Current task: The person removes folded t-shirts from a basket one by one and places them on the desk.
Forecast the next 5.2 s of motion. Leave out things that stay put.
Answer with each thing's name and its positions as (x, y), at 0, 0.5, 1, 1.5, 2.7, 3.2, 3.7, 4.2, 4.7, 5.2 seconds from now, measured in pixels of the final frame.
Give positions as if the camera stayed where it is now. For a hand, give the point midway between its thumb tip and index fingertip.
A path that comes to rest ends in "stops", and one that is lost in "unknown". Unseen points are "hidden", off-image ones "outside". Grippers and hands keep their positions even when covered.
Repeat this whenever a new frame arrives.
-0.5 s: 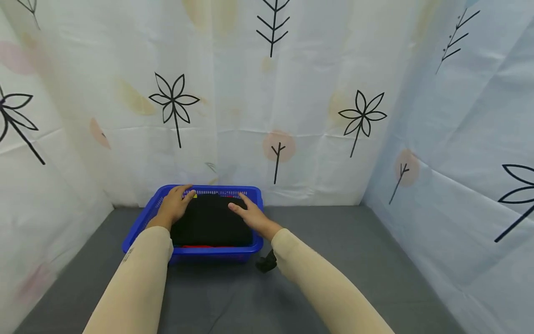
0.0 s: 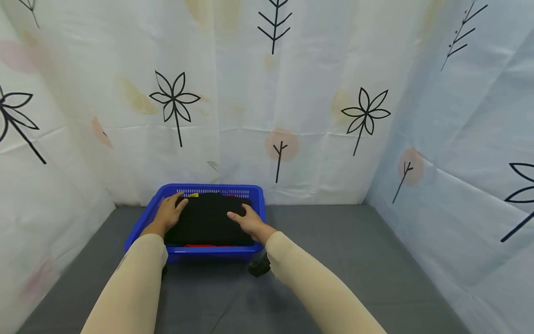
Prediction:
folded black t-shirt: (210, 220) (210, 220) (209, 219) (209, 218) (207, 217) (205, 214) (205, 210) (210, 201) (223, 192) (244, 187)
right hand: (234, 209) (234, 215) (233, 213) (234, 212) (231, 206) (230, 203) (233, 198) (236, 188) (249, 180) (268, 174)

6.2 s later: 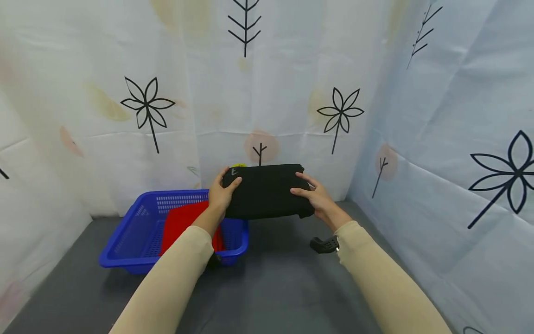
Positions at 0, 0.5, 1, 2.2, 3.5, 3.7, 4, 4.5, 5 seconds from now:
folded black t-shirt: (267, 191) (286, 195) (295, 204) (296, 227) stops
left hand: (232, 172) (254, 179) (263, 188) (265, 210) (268, 206) (261, 196) (235, 182) (173, 184) (152, 200)
right hand: (294, 181) (312, 184) (321, 191) (321, 221) (316, 210) (300, 205) (272, 201) (225, 206) (210, 211)

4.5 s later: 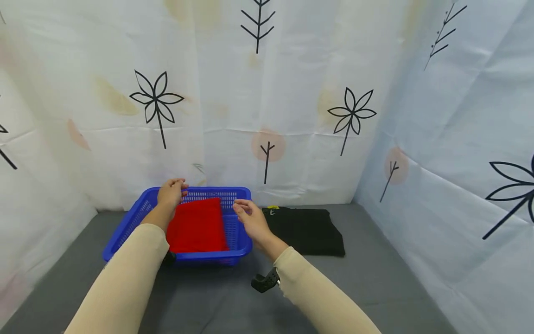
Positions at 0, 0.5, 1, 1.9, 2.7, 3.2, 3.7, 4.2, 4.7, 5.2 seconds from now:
left hand: (179, 181) (157, 195) (164, 199) (175, 204) (178, 204) (176, 204) (176, 203) (173, 200) (171, 193) (171, 188)
right hand: (232, 204) (217, 210) (211, 215) (210, 227) (209, 229) (205, 231) (204, 234) (204, 231) (205, 224) (206, 219)

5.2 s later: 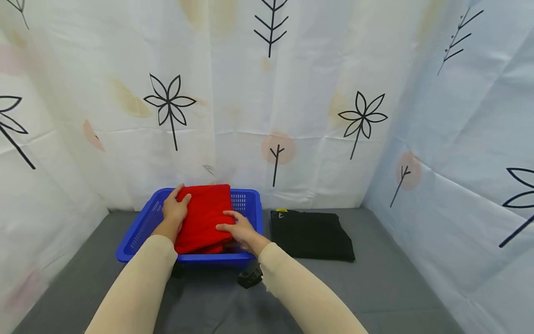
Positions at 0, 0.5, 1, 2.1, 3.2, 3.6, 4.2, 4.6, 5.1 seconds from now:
folded red t-shirt: (204, 217) (204, 215) (205, 213) (215, 232) (230, 253) (239, 261) (264, 266) (285, 268) (311, 275)
left hand: (182, 189) (179, 184) (180, 180) (193, 198) (207, 215) (213, 221) (237, 226) (257, 228) (283, 235)
right hand: (217, 220) (214, 217) (218, 213) (229, 230) (248, 253) (256, 261) (283, 268) (303, 273) (331, 281)

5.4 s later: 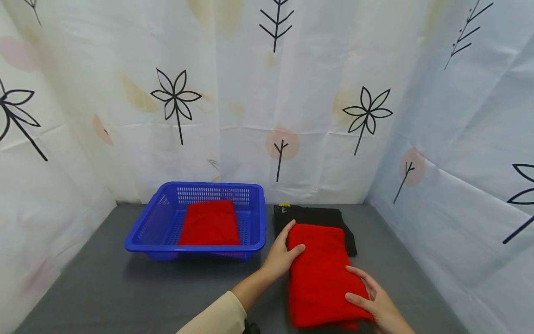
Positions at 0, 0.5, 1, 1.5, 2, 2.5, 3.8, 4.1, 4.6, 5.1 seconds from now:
folded red t-shirt: (325, 273) (338, 279) (353, 282) (358, 283) (360, 287) (358, 287) (358, 280) stops
left hand: (298, 233) (312, 243) (326, 250) (331, 253) (332, 260) (327, 256) (194, 179) (181, 192) (183, 204) (189, 207)
right hand: (345, 278) (362, 284) (379, 288) (384, 289) (384, 297) (386, 295) (241, 207) (228, 215) (225, 223) (221, 235)

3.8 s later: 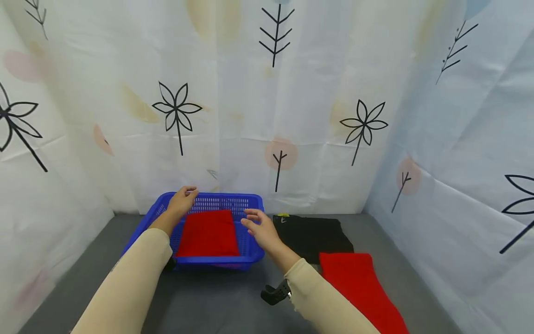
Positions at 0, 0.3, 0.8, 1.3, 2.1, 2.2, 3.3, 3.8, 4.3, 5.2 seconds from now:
left hand: (194, 189) (181, 202) (183, 213) (188, 217) (191, 219) (191, 219) (194, 217) (193, 216) (192, 214) (191, 207)
right hand: (241, 217) (228, 224) (225, 233) (220, 244) (219, 248) (219, 248) (219, 248) (219, 246) (219, 241) (220, 236)

